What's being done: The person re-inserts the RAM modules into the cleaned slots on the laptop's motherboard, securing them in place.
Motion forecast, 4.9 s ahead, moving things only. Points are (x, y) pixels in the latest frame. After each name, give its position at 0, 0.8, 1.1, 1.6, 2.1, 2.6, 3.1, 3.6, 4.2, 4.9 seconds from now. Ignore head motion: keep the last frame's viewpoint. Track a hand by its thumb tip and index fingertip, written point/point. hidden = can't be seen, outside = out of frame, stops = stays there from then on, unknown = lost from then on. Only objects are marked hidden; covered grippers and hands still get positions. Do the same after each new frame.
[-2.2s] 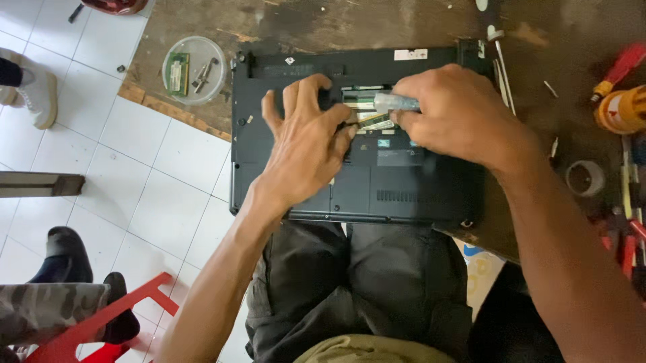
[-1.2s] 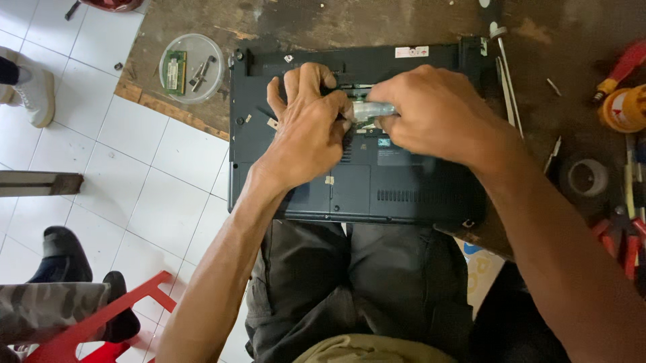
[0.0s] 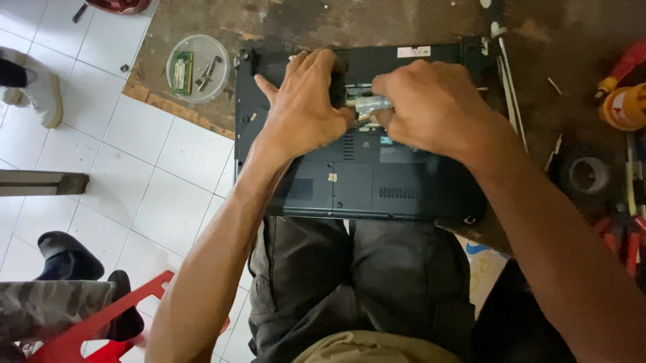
left hand: (343, 112)/(335, 87) (344, 114)/(339, 71) (349, 115)/(342, 65) (344, 113)/(338, 78) (340, 112)/(334, 83) (353, 110)/(336, 82) (336, 111)/(338, 81) (339, 113)/(330, 83) stops

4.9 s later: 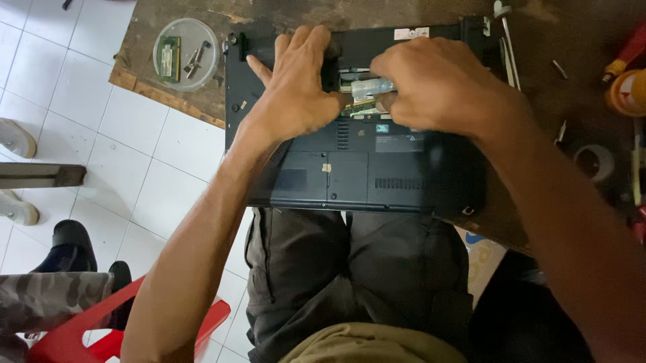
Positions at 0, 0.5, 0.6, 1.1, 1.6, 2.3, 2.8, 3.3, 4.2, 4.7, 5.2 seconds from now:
clear-handled screwdriver: (372, 87) (374, 83) (375, 84) (380, 86) (374, 86) (440, 63) (437, 67) (434, 68) stops
green RAM module: (361, 107) (362, 103) (363, 106) (363, 104) (362, 104) (376, 102) (376, 101) (377, 100) stops
left hand: (336, 99)/(324, 68) (339, 102)/(333, 70) (330, 103)/(333, 66) (338, 98)/(335, 64) (345, 99)/(336, 64) (366, 105)/(362, 101) (373, 104)/(362, 95) (377, 101)/(369, 93) (383, 104)/(371, 91) (372, 103)/(376, 94) (361, 95)/(375, 98)
right hand: (385, 103)/(399, 97) (383, 100)/(400, 96) (384, 103)/(395, 91) (385, 106)/(404, 102) (381, 107)/(396, 96) (421, 83)/(425, 76) (418, 86)/(424, 82) (416, 85)/(428, 83) (416, 87)/(422, 81) stops

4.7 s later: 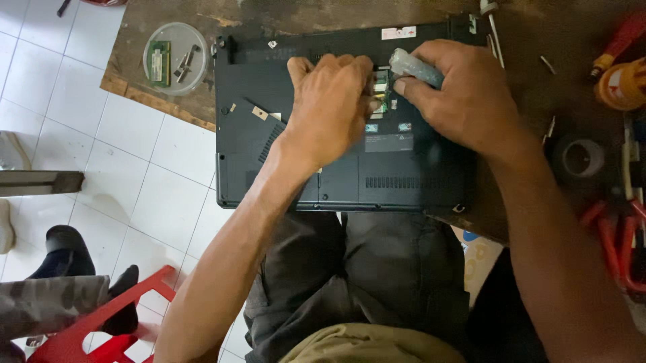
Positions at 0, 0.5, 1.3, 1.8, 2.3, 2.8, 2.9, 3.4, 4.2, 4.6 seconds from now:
clear-handled screwdriver: (417, 69) (416, 69) (386, 89) (363, 94) (360, 85) stops
green RAM module: (373, 102) (369, 100) (352, 106) stops
left hand: (360, 104)/(363, 95) (349, 96)/(361, 99) (289, 108)/(299, 80) (319, 130)/(326, 114) (337, 143)/(333, 114) (337, 140)/(333, 114) (336, 141)/(334, 114) (335, 140)/(333, 115) (337, 139)/(336, 113) (337, 136)/(334, 106)
right hand: (400, 84)/(408, 79) (399, 84)/(408, 82) (375, 103)/(384, 83) (362, 106)/(381, 99) (356, 105)/(377, 91) (365, 95)/(383, 91) (365, 97)/(382, 93) (363, 98)/(385, 93) (359, 101)/(381, 94) (359, 98)/(376, 84)

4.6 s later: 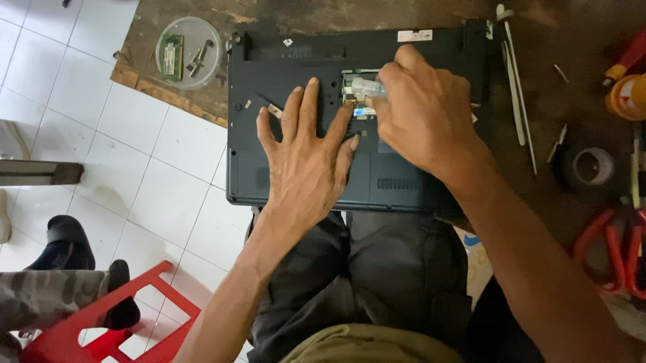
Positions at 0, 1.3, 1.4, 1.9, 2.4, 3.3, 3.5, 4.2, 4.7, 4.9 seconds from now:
clear-handled screwdriver: (372, 89) (376, 89) (371, 92) (365, 88) (484, 8) (465, 87) (464, 92) (462, 104) (464, 108) (462, 116)
green RAM module: (365, 109) (365, 108) (364, 108) (364, 109) (373, 107) (378, 106) stops
left hand: (351, 136)/(348, 106) (361, 140)/(352, 113) (359, 138)/(352, 112) (359, 138)/(350, 106) (358, 127)/(360, 106) (372, 108)/(364, 98) (374, 105)/(367, 101) (373, 101)/(367, 100) (369, 101)/(371, 95) (366, 104)/(374, 94)
right hand: (372, 100)/(389, 86) (371, 104)/(393, 93) (370, 101)/(384, 85) (369, 97)/(390, 92) (455, 22)/(439, 42) (426, 90)/(441, 85) (427, 93)/(439, 90) (417, 111)/(423, 102) (419, 108)/(426, 103) (420, 113)/(426, 108)

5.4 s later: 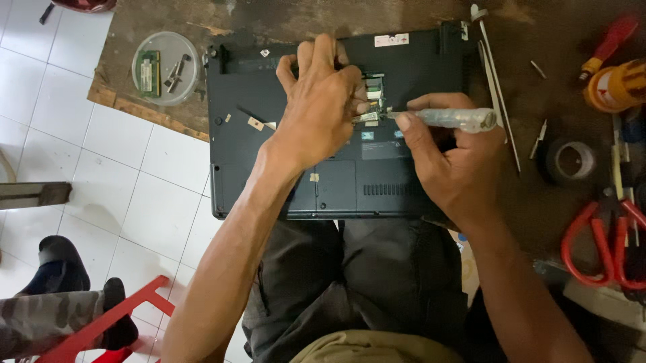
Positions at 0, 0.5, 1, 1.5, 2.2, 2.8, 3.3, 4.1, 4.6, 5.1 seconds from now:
clear-handled screwdriver: (448, 118) (420, 76) (375, 76) (354, 71) (357, 107) (359, 103) (360, 102) (388, 72) (379, 79) (384, 85)
green RAM module: (365, 113) (347, 118) (347, 118) (347, 118) (347, 118) (347, 118) (351, 118) (348, 116) (346, 117) (353, 115)
left hand: (349, 103)/(351, 103) (303, 140)/(314, 130) (319, 150)/(320, 133) (341, 153)/(325, 122) (314, 146)/(303, 129) (306, 128)/(308, 101) (325, 137)/(326, 120) (320, 106)/(321, 63) (331, 108)/(320, 69) (327, 110)/(322, 68)
right hand: (402, 117)/(409, 112) (372, 90)/(373, 87) (341, 98)/(348, 94) (330, 94)/(342, 85) (366, 115)/(368, 101) (375, 112)/(389, 104) (378, 113)/(394, 107) (352, 91)/(352, 93) (348, 99)/(353, 95) (372, 101)/(397, 103)

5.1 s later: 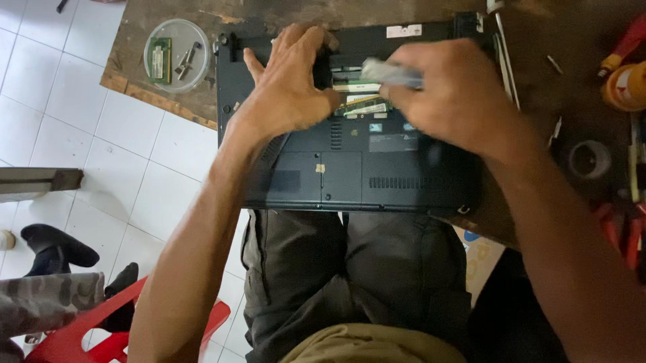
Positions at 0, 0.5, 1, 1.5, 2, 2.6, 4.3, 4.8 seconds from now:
clear-handled screwdriver: (394, 74) (373, 91) (377, 80) (417, 65) (417, 66) (390, 79) (415, 40) (413, 42)
green RAM module: (361, 105) (361, 106) (360, 104) (366, 101) (368, 99) (340, 109) (379, 106) (393, 111)
left hand: (335, 99)/(332, 56) (333, 97)/(330, 60) (327, 103)/(332, 53) (350, 106)/(348, 92) (356, 107)/(350, 92) (274, 292)/(277, 281) (265, 174)/(268, 162) (359, 117)/(367, 108)
right hand: (381, 90)/(406, 93) (385, 106)/(395, 94) (387, 94)/(395, 87) (403, 79)/(412, 76) (400, 78)/(409, 74) (382, 86)/(388, 74) (405, 49)/(412, 49) (403, 48)/(406, 43)

